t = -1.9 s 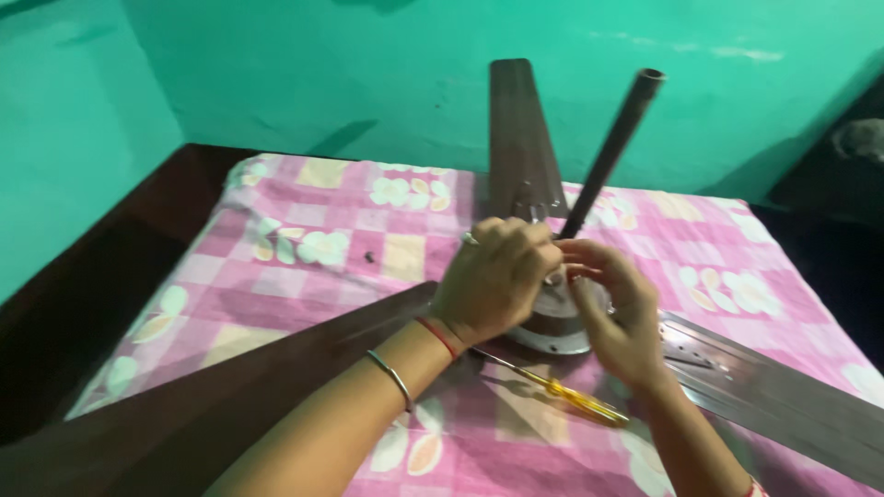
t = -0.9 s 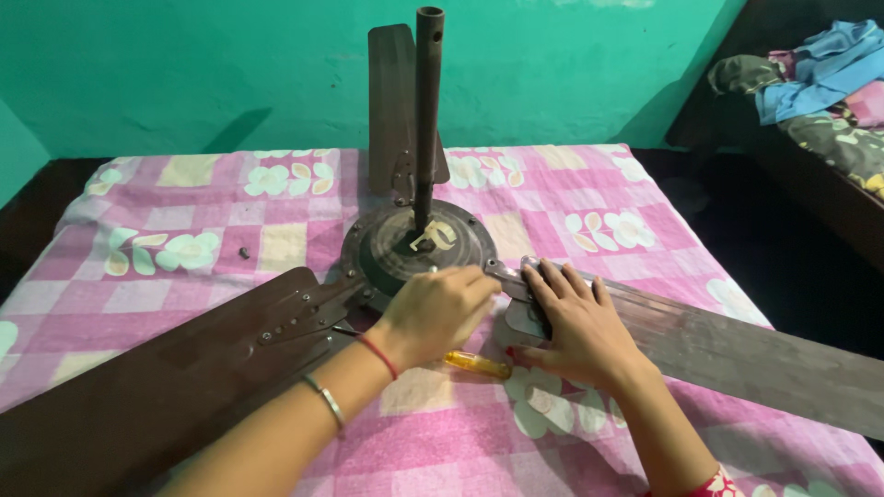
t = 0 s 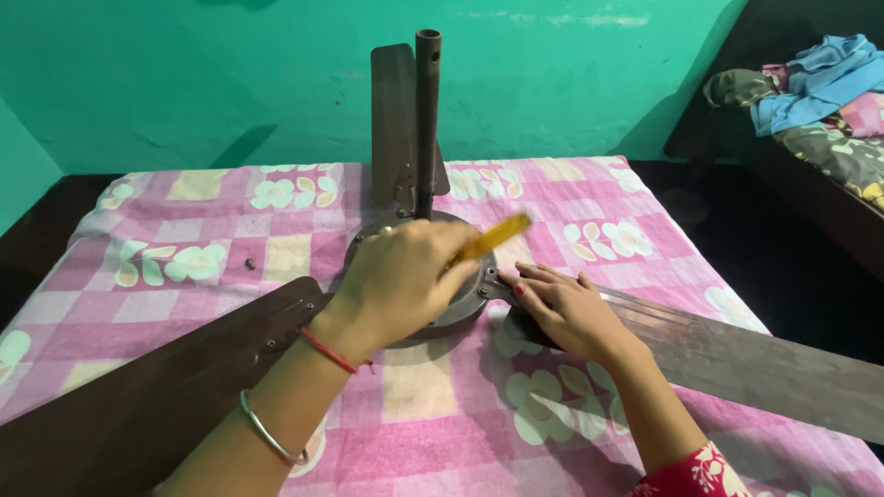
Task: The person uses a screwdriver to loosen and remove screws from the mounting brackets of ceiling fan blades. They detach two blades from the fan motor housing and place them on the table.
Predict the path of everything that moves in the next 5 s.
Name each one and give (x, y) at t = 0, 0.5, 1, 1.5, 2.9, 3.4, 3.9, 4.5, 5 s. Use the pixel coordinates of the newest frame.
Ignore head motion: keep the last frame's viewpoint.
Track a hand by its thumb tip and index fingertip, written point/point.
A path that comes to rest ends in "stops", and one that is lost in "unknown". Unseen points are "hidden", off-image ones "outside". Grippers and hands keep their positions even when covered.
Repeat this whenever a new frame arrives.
yellow-handled screwdriver: (463, 257) (494, 212) (502, 214) (503, 213) hidden (526, 198) (513, 195) (527, 197) (522, 201)
brown fan blade: (732, 362) (732, 362) (732, 362) (732, 362) (732, 362) (732, 362) (734, 362) (724, 318) (730, 310)
left hand: (471, 264)/(469, 247) (523, 215)/(502, 128) (531, 220)/(516, 136) (530, 218)/(515, 131) (557, 200)/(582, 130) (542, 201)/(545, 122) (529, 188)/(530, 110) (532, 197)/(546, 115) (532, 190)/(542, 115)
right hand: (518, 292)/(505, 276) (500, 337)/(503, 266) (499, 339)/(501, 264) (498, 338)/(503, 268) (511, 349)/(513, 291) (511, 353)/(501, 279) (577, 362)/(560, 268) (554, 345)/(626, 241) (661, 304)/(657, 298)

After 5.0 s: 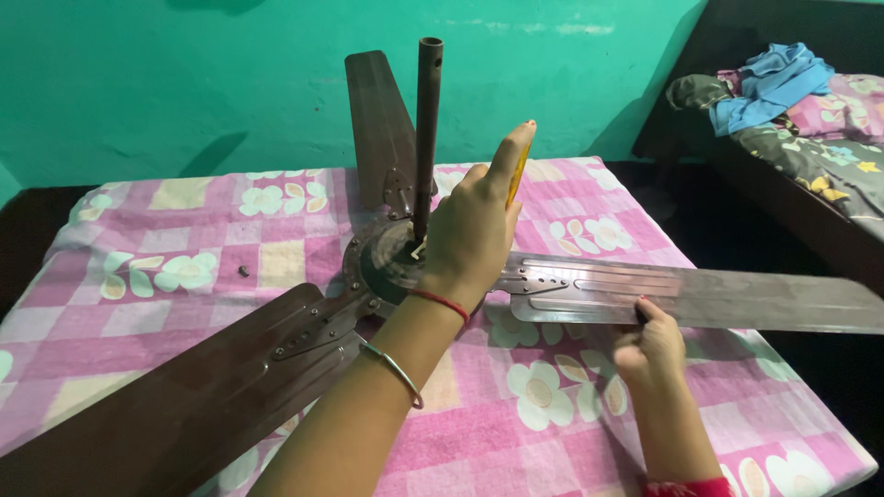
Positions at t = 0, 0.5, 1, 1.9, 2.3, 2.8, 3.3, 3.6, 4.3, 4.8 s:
yellow-handled screwdriver: (510, 203) (499, 186) (510, 195) (506, 186) (507, 189) (509, 191) (511, 197) stops
brown fan blade: (704, 297) (697, 275) (689, 272) (689, 262) (678, 265) (679, 263) (682, 263) (682, 260) (686, 262) (689, 261)
left hand: (521, 191)/(529, 121) (512, 178)/(513, 108) (524, 191)/(525, 119) (524, 179)/(530, 104) (525, 182)/(522, 105) (526, 183)/(527, 108) (527, 178)/(538, 108) (531, 179)/(541, 109) (541, 189)/(549, 113) (533, 176)/(542, 104)
right hand: (641, 295)/(637, 290) (642, 276)/(630, 255) (609, 277)/(605, 273) (587, 277)/(580, 271) stops

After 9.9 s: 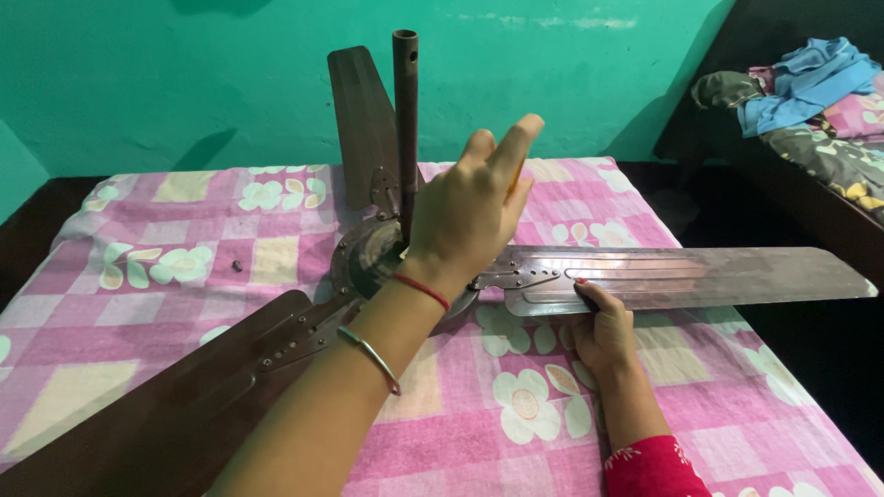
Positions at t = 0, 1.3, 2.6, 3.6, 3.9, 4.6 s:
yellow-handled screwdriver: (510, 193) (500, 197) (503, 202) (508, 184) (502, 308) (434, 365)
left hand: (526, 181)/(531, 118) (524, 179)/(533, 109) (530, 183)/(534, 115) (543, 163)/(523, 84) (525, 323)/(531, 255) (468, 279)/(470, 284)

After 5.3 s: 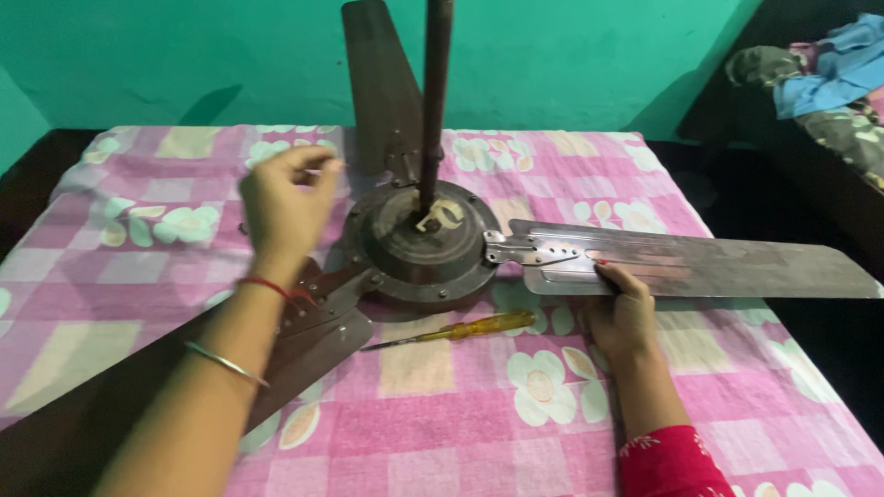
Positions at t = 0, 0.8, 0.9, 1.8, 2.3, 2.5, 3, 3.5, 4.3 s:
brown fan blade: (698, 266) (671, 268) (674, 265) (669, 127) outside outside outside outside (40, 309)
small dark screw: (318, 170) (239, 230) (239, 231) stops
left hand: (335, 161)/(332, 152) (234, 224)/(235, 221) (244, 204)/(245, 202) (528, 190)/(535, 197) (396, 45)/(407, 53) outside outside outside (14, 322)/(4, 338)
right hand: (605, 268)/(599, 261) (604, 266)/(597, 263) (604, 264)/(597, 260) (577, 242)/(571, 214) (494, 81)/(493, 65) (334, 30)/(367, 39) (3, 100)/(37, 77) (60, 245)/(92, 241) (119, 296)/(136, 303)

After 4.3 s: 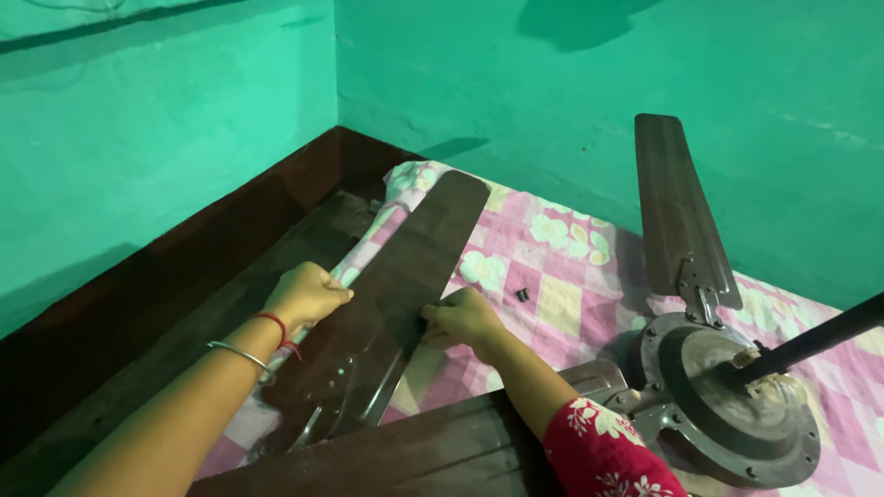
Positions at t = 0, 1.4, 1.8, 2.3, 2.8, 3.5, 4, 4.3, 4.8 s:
brown fan blade: (387, 301) (420, 309) stops
left hand: (350, 296)/(336, 304) (665, 335)/(635, 276) (742, 401)/(689, 334) (771, 445)/(686, 344) (749, 406)/(697, 337) (765, 450)/(711, 349) (765, 465)/(704, 358) (767, 461)/(711, 348) (746, 441)/(720, 375)
right hand: (425, 309)/(426, 318) (794, 371)/(790, 353) (828, 422)/(837, 390) (795, 410)/(767, 398) (787, 435)/(758, 439) (787, 434)/(751, 437) (810, 441)/(775, 434) (797, 440)/(763, 438) outside/(814, 483)

